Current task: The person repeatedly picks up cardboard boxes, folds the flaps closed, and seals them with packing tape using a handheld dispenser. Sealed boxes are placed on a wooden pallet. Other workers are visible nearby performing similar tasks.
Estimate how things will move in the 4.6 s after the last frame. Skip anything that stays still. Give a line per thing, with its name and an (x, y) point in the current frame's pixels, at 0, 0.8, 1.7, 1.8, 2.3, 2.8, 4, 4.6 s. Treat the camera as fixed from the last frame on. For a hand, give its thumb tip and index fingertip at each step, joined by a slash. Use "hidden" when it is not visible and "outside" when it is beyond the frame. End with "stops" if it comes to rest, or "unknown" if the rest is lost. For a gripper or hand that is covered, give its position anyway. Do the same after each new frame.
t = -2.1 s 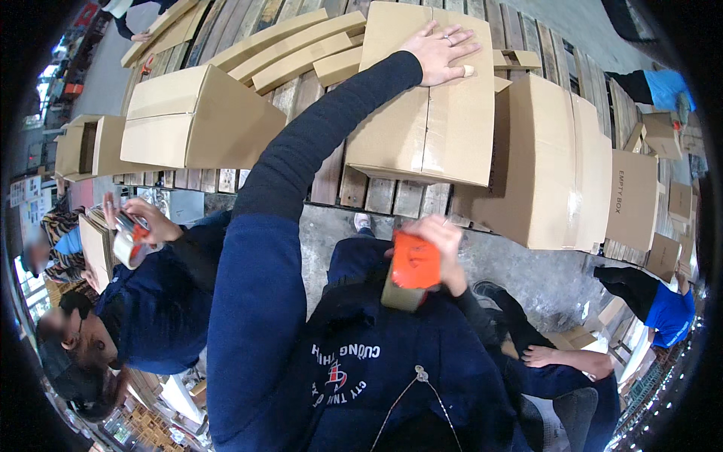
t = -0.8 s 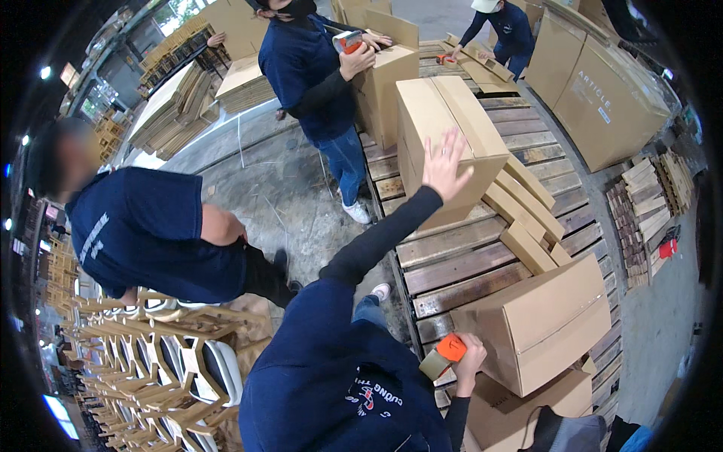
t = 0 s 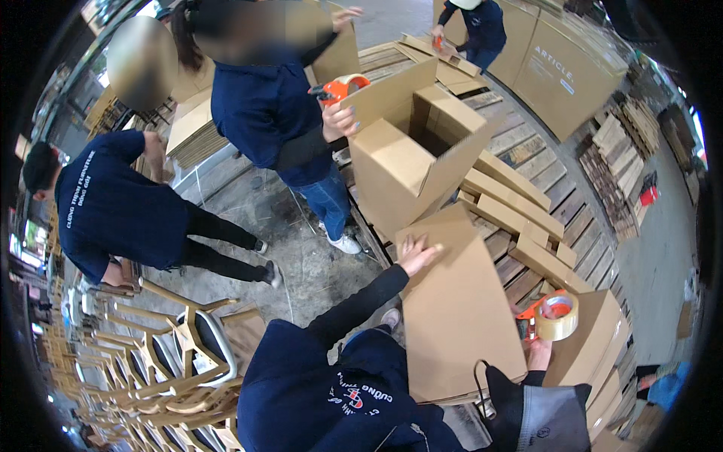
orange tape dispenser: (549, 316) (575, 372) (551, 338) (551, 347) (550, 363) (495, 305) (549, 239) (485, 339)
cardboard box: (458, 305) (462, 294) (492, 268) (498, 269) (490, 273) (488, 276) (485, 304) (488, 299)
left hand: (436, 249)/(418, 236) (449, 199)/(443, 203) (495, 275)/(485, 269) (530, 260)/(534, 249) (503, 281)/(511, 264) (491, 274)/(498, 257) (513, 282)/(522, 244) (507, 281)/(532, 240)
right hand: (565, 307)/(548, 297) (587, 355)/(572, 341) (547, 334)/(533, 329) (552, 339)/(535, 334) (561, 350)/(550, 344) (490, 305)/(489, 294) (548, 230)/(543, 229) (488, 321)/(498, 314)

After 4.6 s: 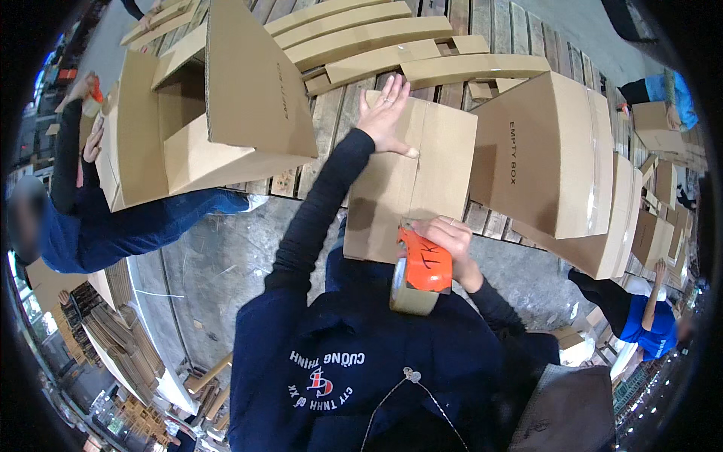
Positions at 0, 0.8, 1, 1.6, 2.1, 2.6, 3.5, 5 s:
orange tape dispenser: (420, 271) (406, 210) (391, 270) (382, 240) (391, 243) (513, 223) (460, 164) (403, 15)
cardboard box: (409, 181) (412, 127) (411, 130) (413, 116) (443, 110) stops
cardboard box: (206, 115) (206, 115) (206, 115) (206, 115) (218, 99) (282, 161) (304, 156) (347, 176)
left hand: (412, 152)/(404, 85) (443, 87)/(449, 61) (442, 86)/(448, 62) (437, 182)/(453, 153) (262, 104)/(255, 124) (101, 296)/(80, 247) (307, 131)/(278, 85) (367, 109)/(331, 68)
right hand: (411, 246)/(417, 231) (403, 200)/(402, 181) (387, 253)/(386, 237) (382, 230)/(382, 214) (404, 239)/(404, 225) (483, 206)/(476, 191) (446, 120)/(433, 133) (406, 5)/outside

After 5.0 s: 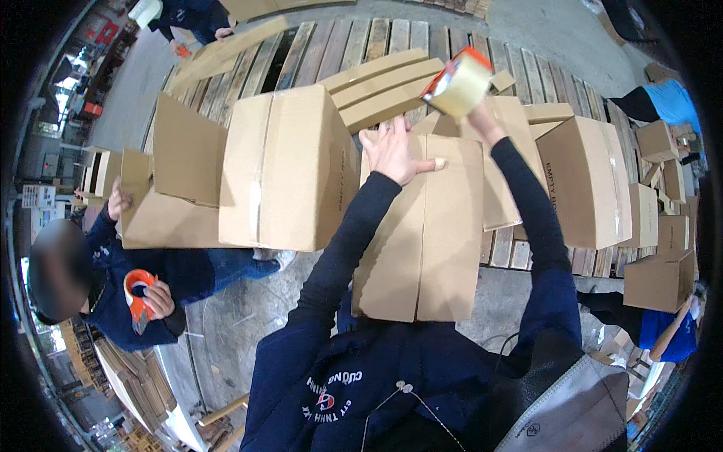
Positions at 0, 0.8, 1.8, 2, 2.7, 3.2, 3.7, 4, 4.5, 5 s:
orange tape dispenser: (459, 84) (442, 92) (477, 157) (476, 149) (487, 98) (441, 98) (431, 287) (418, 280) (456, 206) (476, 130)
cardboard box: (420, 224) (417, 228) (419, 228) (419, 230) (422, 223) (420, 221) (423, 215) (422, 209) (460, 155) (468, 124)
left hand: (438, 164)/(407, 128) (437, 170)/(404, 128) (411, 117)/(400, 124) (418, 136)/(400, 124) (440, 159)/(415, 132) (441, 157)/(410, 115) (440, 164)/(429, 122) (420, 151)/(437, 119) (485, 144)/(482, 112) (479, 83)/(475, 65)
right hand: (462, 75)/(457, 64) (437, 82)/(427, 81) (451, 144)/(446, 136) (447, 142)/(442, 130) (462, 93)/(458, 84) (437, 89)/(431, 95) (435, 215)/(438, 197) (412, 252)/(425, 240) (430, 196)/(435, 176) (480, 145)/(473, 138)

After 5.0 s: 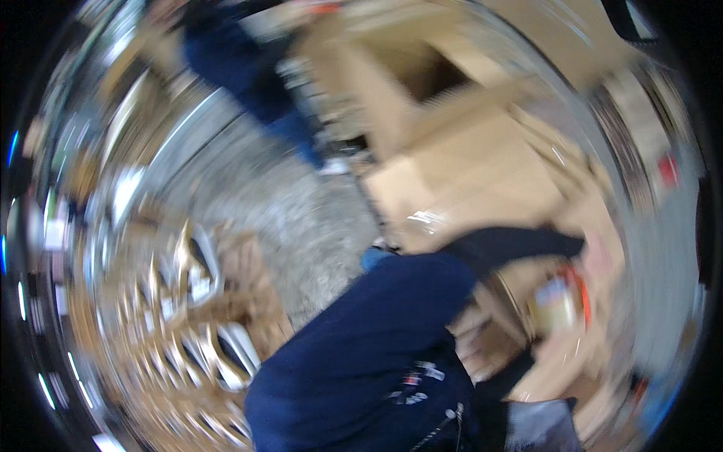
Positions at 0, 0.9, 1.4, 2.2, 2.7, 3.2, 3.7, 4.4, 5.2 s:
orange tape dispenser: (558, 303) (472, 352) (472, 371) (470, 414) (463, 388) (480, 180) (422, 136) (504, 139) (552, 96)
cardboard box: (559, 294) (554, 287) (564, 298) (582, 318) stops
cardboard box: (463, 186) (463, 186) (461, 267) (512, 264) stops
cardboard box: (424, 79) (424, 79) (424, 79) (474, 107) (440, 169) (433, 157) (432, 153) (424, 180) (426, 179)
left hand: (596, 282)/(608, 267) (526, 331)/(562, 329) (474, 253)/(474, 245) (402, 193)/(422, 134) (356, 229)/(374, 214) (394, 150)/(412, 122) (392, 119)/(409, 94) (476, 124)/(479, 95) (480, 124)/(481, 92)
right hand: (549, 315)/(549, 303) (480, 349)/(491, 341) (438, 283)/(445, 276) (477, 392)/(480, 384) (494, 372)/(514, 352) (506, 170)/(531, 170) (427, 137)/(478, 124) (496, 117)/(506, 114) (543, 85)/(544, 82)

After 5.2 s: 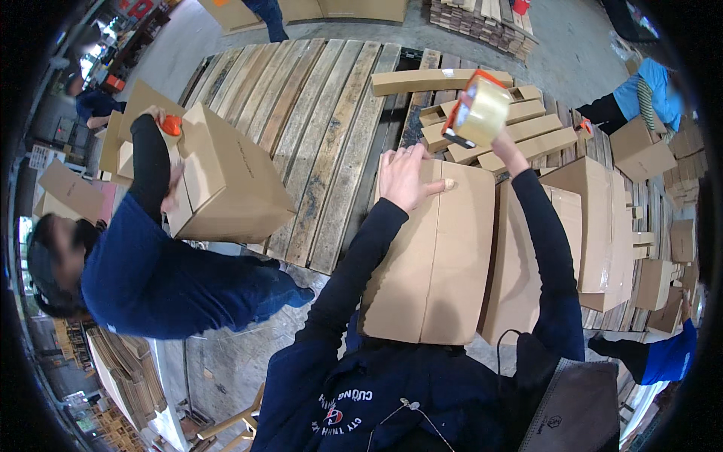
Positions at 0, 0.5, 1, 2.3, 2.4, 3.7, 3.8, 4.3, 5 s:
orange tape dispenser: (478, 110) (445, 122) (446, 327) (464, 218) (462, 217) (450, 298) (451, 299) (436, 294) (450, 306)
cardboard box: (429, 251) (430, 253) (434, 247) (455, 154) (454, 155) (448, 179) (452, 179) (440, 176) (453, 172)
left hand: (446, 187)/(424, 157) (447, 187)/(415, 136) (431, 187)/(433, 132) (501, 163)/(508, 148) (499, 164)/(506, 148) (485, 227)/(501, 201) (486, 226)/(501, 200) (459, 258)/(476, 237) (423, 282)/(434, 267)
right hand: (466, 106)/(459, 98) (437, 120)/(431, 122) (432, 307)/(441, 285) (440, 203)/(450, 186) (440, 199)/(451, 183) (447, 286)/(450, 276) (449, 287)/(449, 278) (435, 272)/(443, 264) (425, 297)/(440, 283)

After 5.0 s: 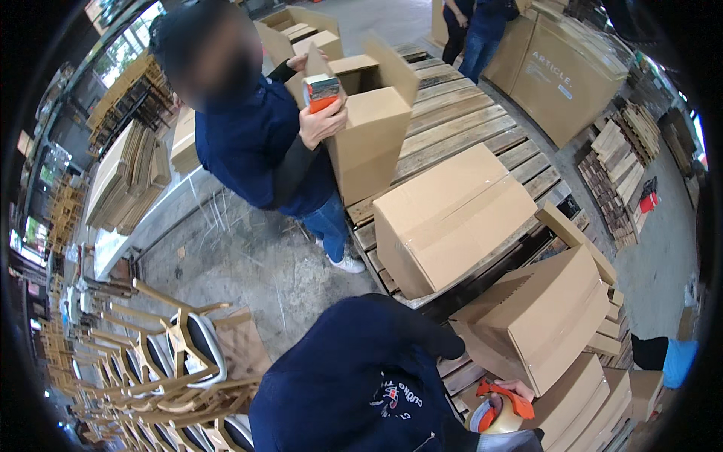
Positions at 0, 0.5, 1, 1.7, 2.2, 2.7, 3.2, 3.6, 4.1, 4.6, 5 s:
orange tape dispenser: (500, 409) (500, 354) (556, 360) (557, 364) (547, 346) (513, 317) (512, 325) (490, 348) (500, 337) (445, 204) (458, 199)
cardboard box: (537, 319) (544, 312) (536, 313) (542, 313) (537, 302) (551, 305) stops
cardboard box: (452, 220) (452, 220) (466, 233) (463, 229) (456, 238) (475, 221) (477, 197) stops
cardboard box: (364, 119) (364, 119) (364, 119) (364, 119) (364, 119) (364, 119) (431, 139) (404, 161) (408, 200) (410, 211) (390, 198)
left hand: (456, 374)/(470, 371) (399, 204)/(401, 186) (448, 223)/(440, 196) (447, 228)/(438, 199) (400, 204)/(415, 218) (427, 205)/(431, 210) (433, 171)/(411, 156) (416, 215)/(398, 214) (456, 197)/(458, 168) (433, 160)/(454, 154) (342, 149)/(352, 111)
right hand: (494, 393)/(502, 390) (492, 341)/(486, 332) (565, 341)/(551, 338) (565, 346)/(552, 351) (547, 329)/(534, 341) (510, 298)/(504, 295) (518, 301)/(524, 290) (494, 321)/(491, 311) (515, 324)/(502, 306) (449, 184)/(442, 181) (461, 172)/(438, 193)

